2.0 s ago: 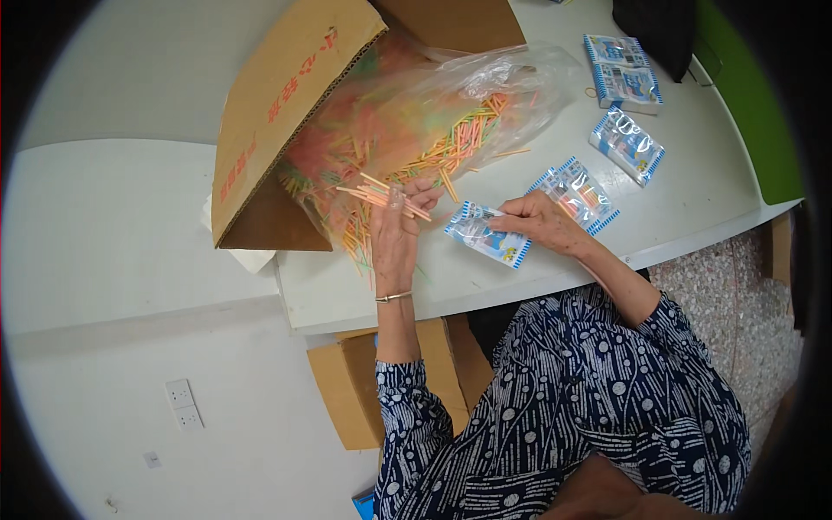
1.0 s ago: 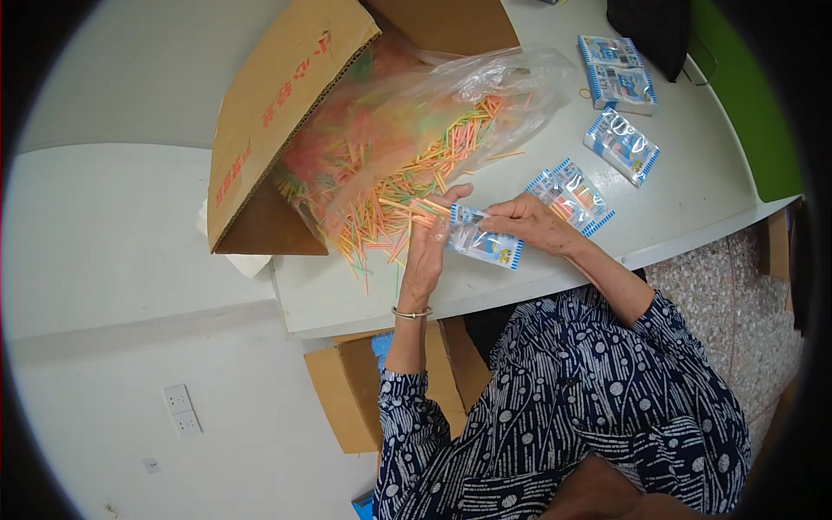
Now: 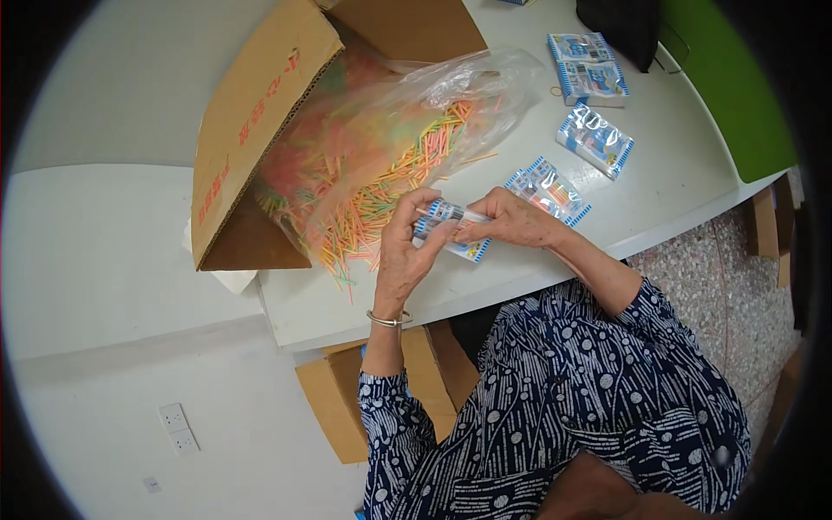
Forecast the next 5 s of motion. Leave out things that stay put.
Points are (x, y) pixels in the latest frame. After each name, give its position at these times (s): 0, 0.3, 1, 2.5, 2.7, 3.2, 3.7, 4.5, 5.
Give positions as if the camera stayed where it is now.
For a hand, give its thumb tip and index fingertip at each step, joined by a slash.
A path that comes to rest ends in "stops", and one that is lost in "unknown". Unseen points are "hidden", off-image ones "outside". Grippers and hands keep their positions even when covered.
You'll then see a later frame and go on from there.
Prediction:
blue and white plastic packet: (454, 230) (473, 233) (523, 237) (532, 216) stops
blue and white plastic packet: hidden hidden hidden (511, 200) (498, 223) (467, 267) (461, 265) (460, 265) (454, 225)
left hand: (449, 223)/(437, 194) (467, 229)/(454, 192) (510, 228)/(504, 202) (511, 200)/(500, 186) (483, 218)/(478, 212) (450, 255)/(447, 249) (362, 269)/(351, 237) (356, 225)/(344, 202) (346, 220)/(340, 211)
right hand: (460, 237)/(456, 235) (474, 239)/(472, 239) (559, 166)/(564, 139) (529, 202)/(519, 169) (507, 222)/(499, 197) (472, 256)/(484, 251) (474, 256)/(485, 254) (472, 256)/(485, 255) (464, 225)/(470, 238)

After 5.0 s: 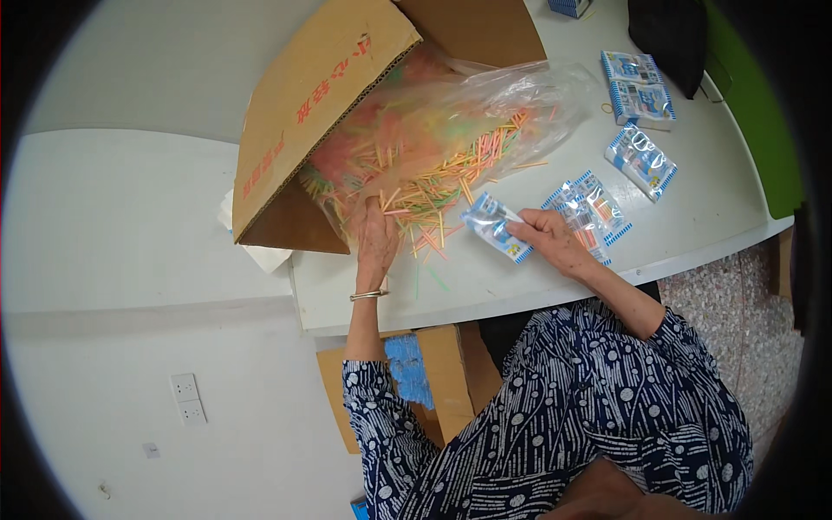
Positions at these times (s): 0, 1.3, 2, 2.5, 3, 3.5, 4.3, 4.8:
blue and white plastic packet: (499, 227) (498, 177) (481, 221) (485, 237) (492, 234) (507, 239) (554, 253) (557, 259)
bunch of colorful candy sticks: hidden (473, 205) (411, 203) (431, 210) (466, 219) hidden hidden hidden
left hand: (392, 210)/(385, 201) (478, 193)/(472, 184) (393, 192)/(406, 190) (417, 199)/(433, 196) (456, 215)/(456, 194) (495, 230)/(486, 200) (543, 244)/(534, 216) (436, 282)/(409, 273)
right hand: (510, 228)/(513, 242) (504, 183)/(493, 180) (496, 217)/(492, 226) (500, 236)/(492, 240) (502, 234)/(492, 238) (509, 244)/(503, 246) (637, 164)/(647, 141) (655, 151)/(659, 144)

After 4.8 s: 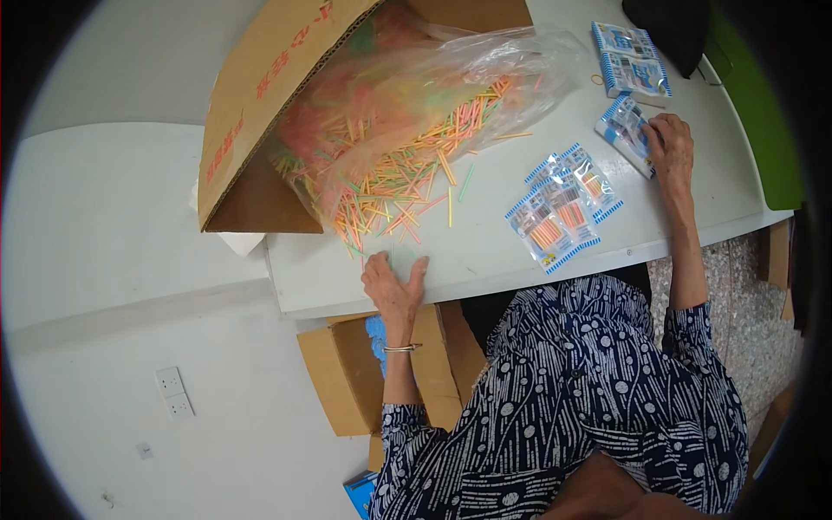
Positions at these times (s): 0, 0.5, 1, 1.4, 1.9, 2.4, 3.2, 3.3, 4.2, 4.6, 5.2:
blue and white plastic packet: (630, 134) (640, 129) (647, 122) (531, 197) (527, 204) (526, 208) (502, 218) (487, 221) (455, 209) (458, 203) (482, 192)
left hand: (415, 259)/(386, 251) (399, 262)/(399, 247) (414, 225)/(382, 208) (401, 227)/(385, 218) (397, 215)/(392, 211) (446, 216)/(419, 213) (393, 195)/(393, 192) (389, 194)/(393, 195) (358, 173)/(368, 166) (354, 181)/(365, 174) (409, 240)/(409, 242)
right hand: (648, 128)/(652, 121) (671, 128)/(674, 115) (666, 122)/(662, 109) (551, 186)/(545, 175) (539, 200)/(534, 196) (540, 202)/(539, 204) (515, 210)/(514, 213) (499, 213)/(493, 213) (464, 199)/(474, 212) (470, 190)/(487, 192) (489, 180)/(503, 190)

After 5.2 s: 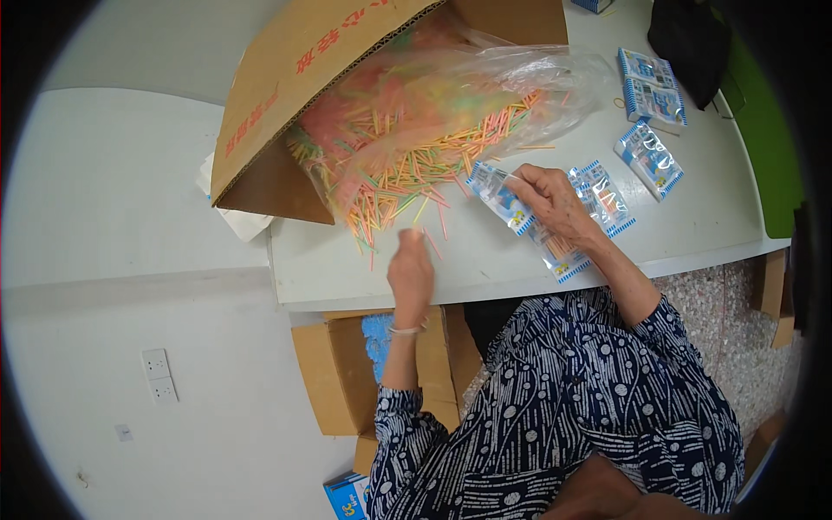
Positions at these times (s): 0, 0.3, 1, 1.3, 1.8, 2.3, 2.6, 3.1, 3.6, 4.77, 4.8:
blue and white plastic packet: (502, 198) (498, 205) (498, 211) (496, 213) (499, 203) (498, 206) (496, 204) (490, 211) (500, 215) (506, 221) (506, 221)
bunch of colorful candy sticks: hidden hidden hidden hidden hidden (390, 196) (402, 193) (385, 191) (434, 183) (462, 200) (465, 201)
left hand: (420, 240)/(420, 243) (427, 238)/(427, 228) (374, 210)/(363, 223) (375, 209)/(364, 216) (385, 187)/(386, 183) (399, 188)/(400, 183) (412, 187)/(415, 183) (377, 176)/(388, 175) (413, 165)/(428, 164) (452, 189)/(462, 184) (457, 190)/(467, 184)
right hand: (510, 186)/(522, 198) (510, 192)/(519, 203) (509, 197)/(519, 208) (506, 197)/(519, 208) (511, 190)/(520, 202) (507, 195)/(515, 204) (508, 195)/(512, 201) (499, 199)/(503, 208) (509, 205)/(497, 212) (511, 212)/(495, 210) (511, 211)/(495, 209)

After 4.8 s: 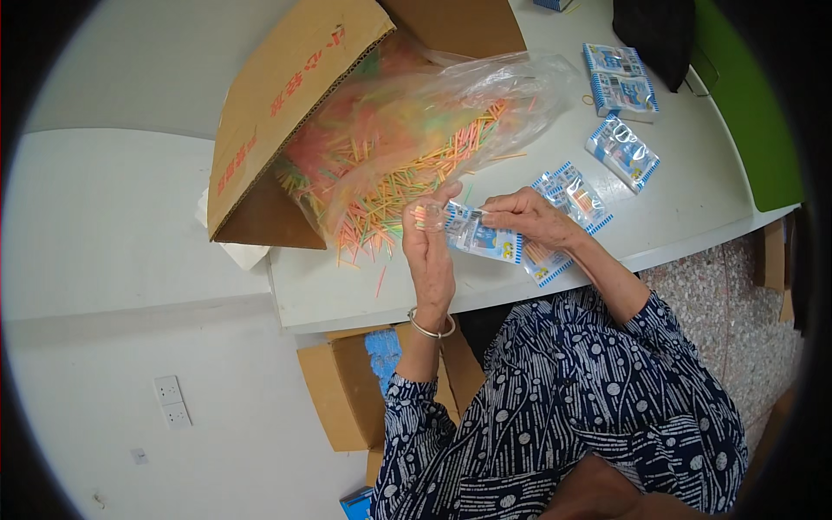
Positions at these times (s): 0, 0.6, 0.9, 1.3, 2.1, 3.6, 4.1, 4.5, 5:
blue and white plastic packet: (482, 231) (476, 228) (484, 204) (482, 212) (491, 234) (534, 217) stops
blue and white plastic packet: hidden hidden hidden hidden hidden (526, 206) (507, 241) (493, 252) (484, 248)
left hand: (429, 208)/(440, 201) (441, 219)/(433, 202) (449, 239)/(441, 227) (427, 240)/(425, 230) (473, 221)/(472, 204) (515, 213)/(510, 202) (477, 238)/(479, 228) (465, 241)/(467, 233) (370, 203)/(351, 213)
right hand: (486, 222)/(473, 222) (487, 230)/(481, 230) (494, 209)/(491, 215) (491, 218)/(486, 221) (491, 234)/(489, 243) (544, 216)/(541, 184) (516, 236)/(521, 230) (500, 239)/(507, 237) (498, 236)/(504, 234)

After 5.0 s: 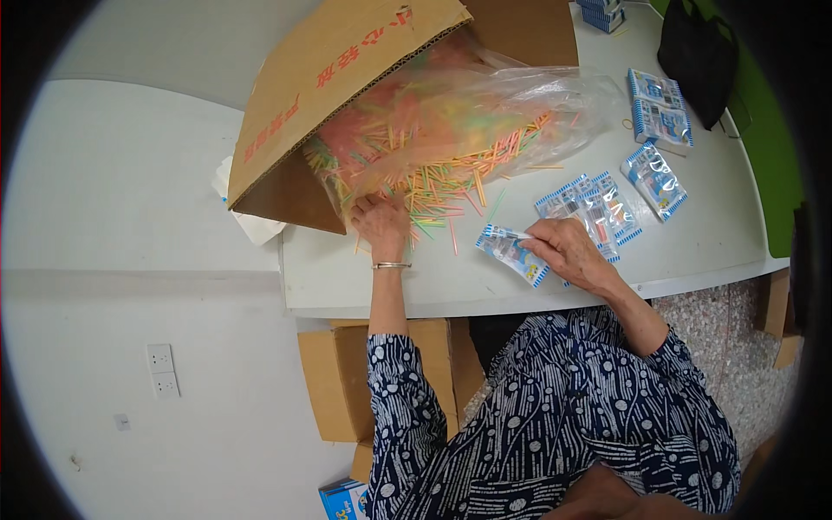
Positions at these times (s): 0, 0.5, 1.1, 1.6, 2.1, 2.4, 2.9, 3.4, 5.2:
blue and white plastic packet: (514, 253) (512, 255) (509, 238) (469, 199) (476, 195) (489, 193) (475, 207) (490, 236) (531, 211)
bunch of colorful candy sticks: hidden hidden hidden (440, 206) (447, 199) (459, 204) (414, 200) (429, 198) hidden
left hand: (398, 192)/(376, 199) (394, 198)/(384, 193) (391, 196)/(385, 192) (429, 195)/(435, 194) (456, 196)/(456, 189) (465, 196)/(463, 188) (400, 178)/(405, 179) (415, 175)/(426, 179) (453, 239)/(444, 227)
right hand: (529, 244)/(535, 243) (526, 246)/(531, 246) (526, 233)/(538, 243) (479, 201)/(469, 201) (485, 194)/(475, 194) (491, 191)/(477, 188) (488, 208)/(481, 208) (501, 233)/(492, 238) (530, 221)/(530, 230)

